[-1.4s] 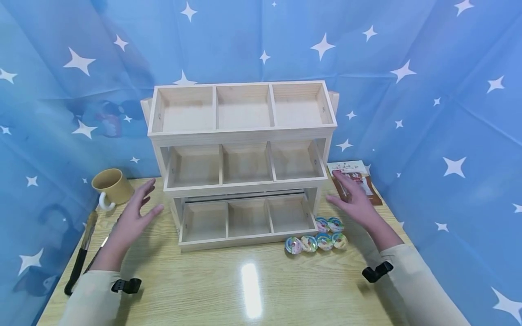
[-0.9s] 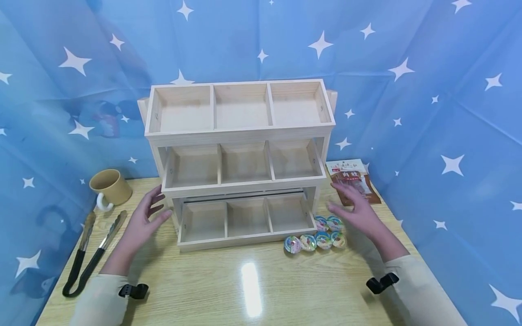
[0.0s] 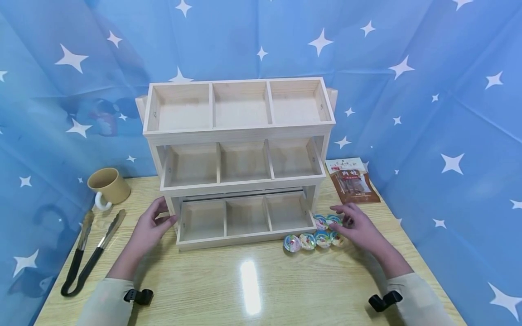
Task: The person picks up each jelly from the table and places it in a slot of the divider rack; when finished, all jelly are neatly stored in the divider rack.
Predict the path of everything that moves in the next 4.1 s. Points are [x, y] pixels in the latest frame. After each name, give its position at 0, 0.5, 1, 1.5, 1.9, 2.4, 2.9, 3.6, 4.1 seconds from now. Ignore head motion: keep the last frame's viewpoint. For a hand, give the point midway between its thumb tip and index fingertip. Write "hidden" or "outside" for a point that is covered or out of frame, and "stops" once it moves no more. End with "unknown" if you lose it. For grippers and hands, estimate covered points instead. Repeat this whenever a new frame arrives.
white jelly cup: [333, 221] [333, 221] [333, 222] [332, 220] [334, 218] [335, 214] [332, 208] [310, 213] [279, 213]
right hand: [336, 217] [335, 222] [337, 221] [338, 217] [336, 216] [339, 213] [336, 208] [315, 213] [283, 214]

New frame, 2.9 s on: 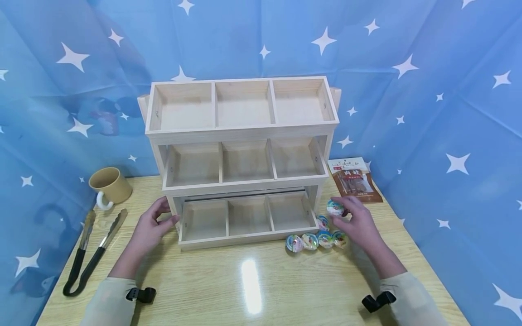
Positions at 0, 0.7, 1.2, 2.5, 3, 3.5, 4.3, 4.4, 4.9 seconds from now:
white jelly cup: [335, 208] [313, 213] [281, 213] [200, 218] [193, 224] stops
right hand: [338, 208] [318, 213] [285, 214] [204, 220] [197, 227] [196, 227] [197, 226] [197, 226] [205, 223]

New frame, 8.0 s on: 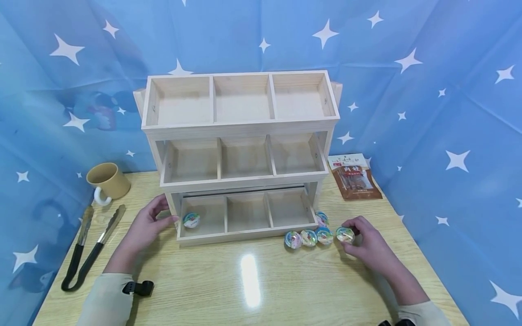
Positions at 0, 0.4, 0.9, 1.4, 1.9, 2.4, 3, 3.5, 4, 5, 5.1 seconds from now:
yellow jelly cup: [344, 235] [340, 226] [305, 217] [260, 216] [229, 215] [215, 212] [209, 217] stops
right hand: [349, 237] [344, 229] [309, 220] [264, 220] [232, 218] [217, 215] [212, 219] [211, 221] [211, 220] [240, 219] [249, 221]

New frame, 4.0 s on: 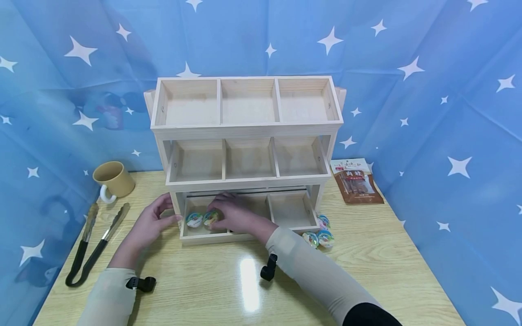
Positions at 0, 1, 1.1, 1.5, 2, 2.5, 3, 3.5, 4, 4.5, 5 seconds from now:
yellow jelly cup: [325, 238] [325, 238] [325, 238] [325, 238] [325, 238] [325, 238] [326, 238] [326, 239] [328, 240] [322, 229] [290, 215]
right hand: [214, 220] [243, 220] [252, 222] [293, 226] [325, 238] [329, 238] [329, 238] [330, 239] [332, 241] [325, 232] [292, 220]

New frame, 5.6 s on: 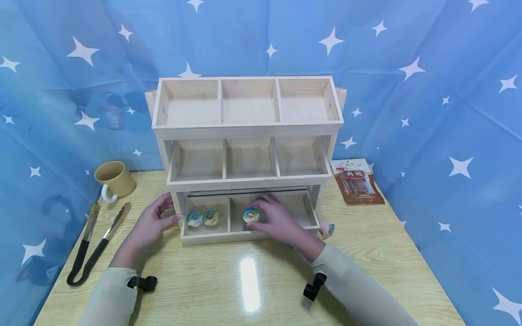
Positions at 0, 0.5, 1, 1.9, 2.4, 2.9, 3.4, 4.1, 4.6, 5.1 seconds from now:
yellow jelly cup: [251, 215] [242, 215] stops
pink jelly cup: [326, 230] [326, 230] [326, 230] [326, 230] [326, 230] [326, 230] [329, 226] [329, 226] [334, 220] [324, 217]
right hand: [254, 216] [244, 217] [242, 218] [252, 217] [304, 220] [334, 227] [335, 230] [335, 231] [338, 222] [327, 219]

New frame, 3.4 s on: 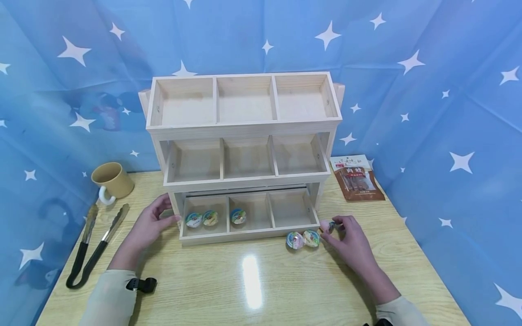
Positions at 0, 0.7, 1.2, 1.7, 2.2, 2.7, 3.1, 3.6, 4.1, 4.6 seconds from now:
pink jelly cup: [327, 226] [328, 226] [333, 220] [323, 217] [288, 211] [264, 211] [259, 213] stops
right hand: [335, 228] [335, 228] [338, 220] [327, 217] [292, 213] [266, 211] [261, 214] stops

